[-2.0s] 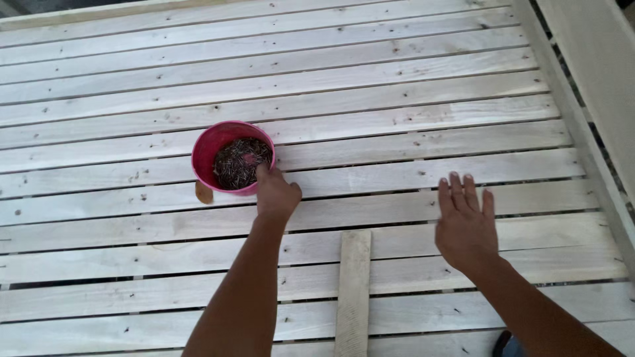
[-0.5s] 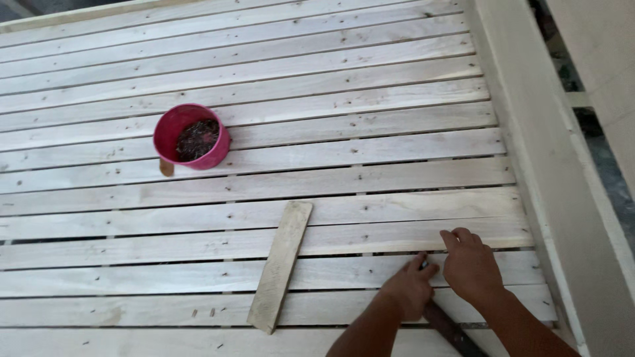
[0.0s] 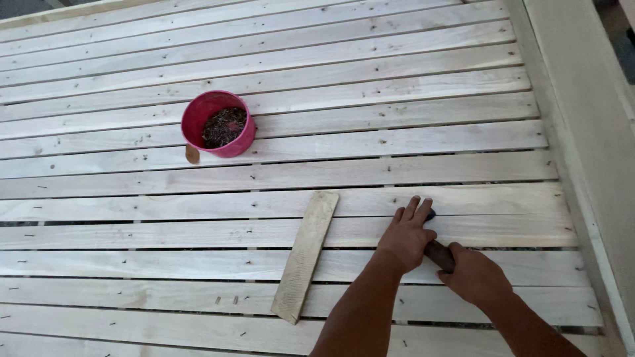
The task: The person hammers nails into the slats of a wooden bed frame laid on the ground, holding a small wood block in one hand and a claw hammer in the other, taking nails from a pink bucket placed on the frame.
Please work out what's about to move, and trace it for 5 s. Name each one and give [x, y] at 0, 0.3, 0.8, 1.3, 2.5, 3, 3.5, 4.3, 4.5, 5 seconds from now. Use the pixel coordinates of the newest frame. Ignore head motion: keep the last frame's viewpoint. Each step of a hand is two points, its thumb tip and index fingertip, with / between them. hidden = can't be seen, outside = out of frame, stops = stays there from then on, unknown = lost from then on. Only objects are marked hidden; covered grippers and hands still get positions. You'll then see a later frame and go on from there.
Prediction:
claw hammer with wooden handle: [442, 257] [447, 240] [454, 243] [457, 246] [444, 246] [420, 226] [423, 205] [451, 213] [453, 226] [454, 224]
small wood block: [306, 256] [303, 260] [310, 231] [320, 225] [336, 228] [357, 170] [360, 175] [357, 178] [356, 179] [378, 173]
left hand: [420, 247]/[432, 235] [344, 217]/[315, 193] [334, 207]/[322, 177] [340, 219]/[318, 190] [347, 232]/[339, 212] [352, 188]/[353, 157] [368, 189]/[361, 170] [365, 194]/[360, 175] [365, 195]/[360, 174] [384, 193]/[379, 172]
right hand: [438, 278]/[453, 266] [436, 255]/[448, 239] [435, 236]/[436, 239] [433, 240]/[441, 251] [421, 253]/[439, 268] [396, 235]/[411, 246] [386, 219]/[401, 218] [424, 223]/[440, 226] [433, 236]/[447, 236] [437, 241]/[453, 251]

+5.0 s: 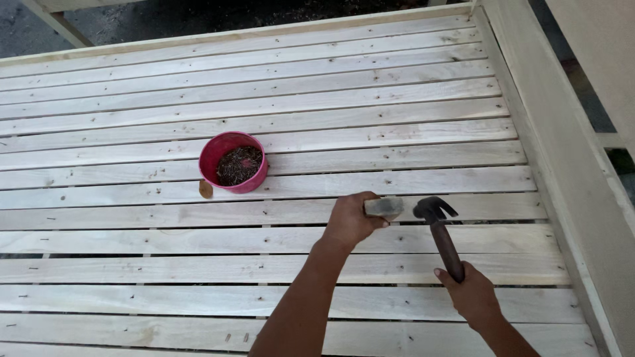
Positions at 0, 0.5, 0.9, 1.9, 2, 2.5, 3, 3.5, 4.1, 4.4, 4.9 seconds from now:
claw hammer with wooden handle: [449, 254] [439, 259] [439, 255] [437, 237] [435, 239] [426, 219] [425, 214] [432, 209] [443, 217] [437, 244] [437, 237]
right hand: [437, 272]/[451, 282] [430, 277]/[446, 282] [427, 270]/[443, 282] [423, 250]/[434, 259] [420, 253]/[431, 261] [412, 240]/[421, 244] [410, 241]/[421, 245] [420, 237]/[435, 232] [431, 246]/[442, 236] [431, 266]/[442, 257] [435, 268]/[445, 261]

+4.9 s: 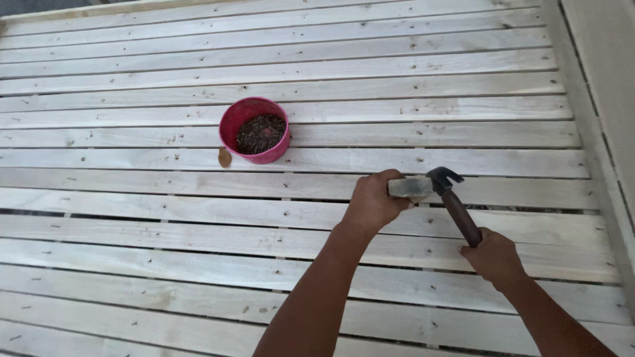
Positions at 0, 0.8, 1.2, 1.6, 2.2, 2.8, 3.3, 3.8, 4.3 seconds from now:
claw hammer with wooden handle: [464, 221] [471, 245] [477, 258] [484, 242] [464, 269] [491, 275] [476, 264] [481, 251] [478, 233]
small wood block: [410, 188] [412, 203] [396, 203] [393, 205] [393, 216] [396, 251] [406, 223] [406, 220] [412, 220]
left hand: [413, 205]/[405, 185] [416, 219]/[407, 189] [402, 216]/[393, 187] [397, 221]/[393, 196] [402, 233]/[398, 209] [397, 260]/[407, 238] [410, 237]/[403, 220] [410, 235]/[403, 218] [414, 234]/[407, 216]
right hand: [460, 253]/[470, 247] [458, 272]/[469, 273] [463, 288]/[476, 290] [460, 275]/[475, 280] [451, 296]/[465, 291] [478, 307]/[496, 302] [469, 295]/[484, 285] [469, 281]/[480, 273] [462, 262]/[473, 258]

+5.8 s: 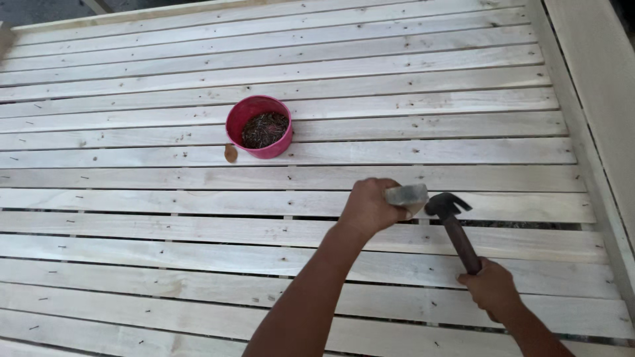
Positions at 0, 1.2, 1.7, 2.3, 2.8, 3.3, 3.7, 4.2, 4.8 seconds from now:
claw hammer with wooden handle: [463, 248] [462, 250] [481, 268] [474, 273] [469, 267] [469, 262] [412, 262] [319, 255] [315, 244]
small wood block: [407, 198] [342, 189] stops
left hand: [410, 217]/[404, 194] [383, 269]/[381, 238] [402, 289]/[386, 254] [400, 281]/[383, 242] [397, 282]/[381, 240] [395, 283]/[383, 238] [365, 285]/[375, 260] [246, 264]/[248, 238] [249, 229]/[250, 228]
right hand: [457, 279]/[469, 272] [450, 280]/[461, 280] [466, 292]/[478, 288] [465, 306]/[482, 299] [461, 299]/[476, 295] [456, 293]/[468, 294] [393, 288]/[405, 298] [302, 276]/[313, 279] [300, 269]/[313, 276]

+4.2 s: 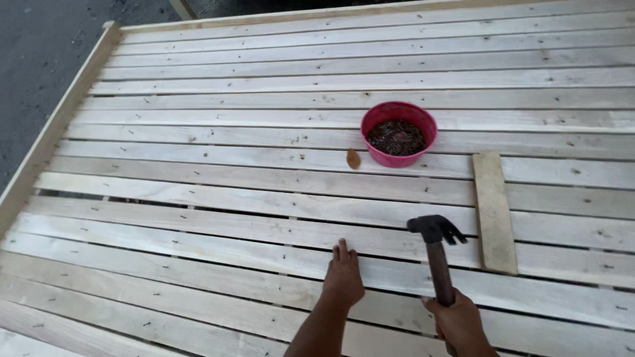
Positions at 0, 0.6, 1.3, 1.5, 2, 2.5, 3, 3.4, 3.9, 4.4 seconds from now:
claw hammer with wooden handle: [440, 275] [426, 262] [385, 260] [385, 260] [377, 247] [355, 218] [347, 221] [351, 226] [352, 232] [351, 240]
left hand: [352, 277]/[349, 249] [353, 239]/[350, 238] [289, 229]/[291, 199] [291, 229]/[291, 197] [290, 228]/[293, 190] [294, 223]/[297, 190] [293, 221]/[299, 193] [292, 220]/[298, 192] [295, 236]/[291, 209] [288, 236]/[292, 209]
right hand: [423, 297]/[432, 301] [410, 288]/[424, 297] [365, 281]/[373, 288] [367, 280]/[375, 288] [365, 270]/[380, 271] [347, 242]/[359, 241] [341, 245]/[352, 242] [351, 250]/[359, 246] [346, 257]/[359, 249] [347, 269]/[359, 264]

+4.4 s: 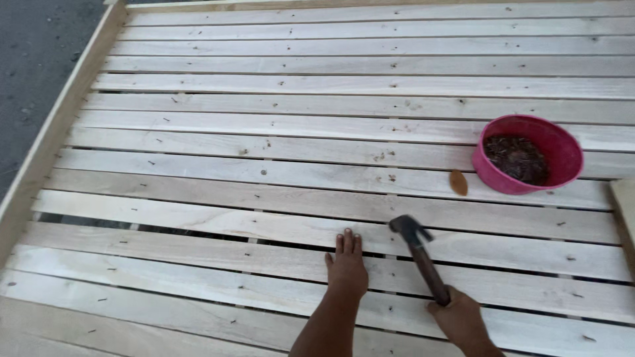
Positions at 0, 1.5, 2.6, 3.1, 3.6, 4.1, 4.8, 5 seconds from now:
claw hammer with wooden handle: [428, 270] [428, 281] [458, 301] [455, 315] [465, 318] stops
small wood block: [627, 213] [627, 213] [627, 213] [627, 213] [627, 213] [627, 213] [628, 259] [602, 253]
left hand: [356, 266]/[356, 234] [361, 273]/[348, 241] [354, 286]/[350, 250] [354, 284]/[350, 249] [372, 284]/[348, 252] [441, 269]/[426, 226] [464, 278]/[460, 236] [457, 279]/[449, 239]
right hand: [428, 305]/[437, 297] [435, 308]/[437, 301] [448, 325]/[456, 309] [448, 348]/[453, 342] [469, 305]/[479, 317] [576, 285]/[606, 264] [583, 288]/[619, 285] [552, 291]/[579, 281]

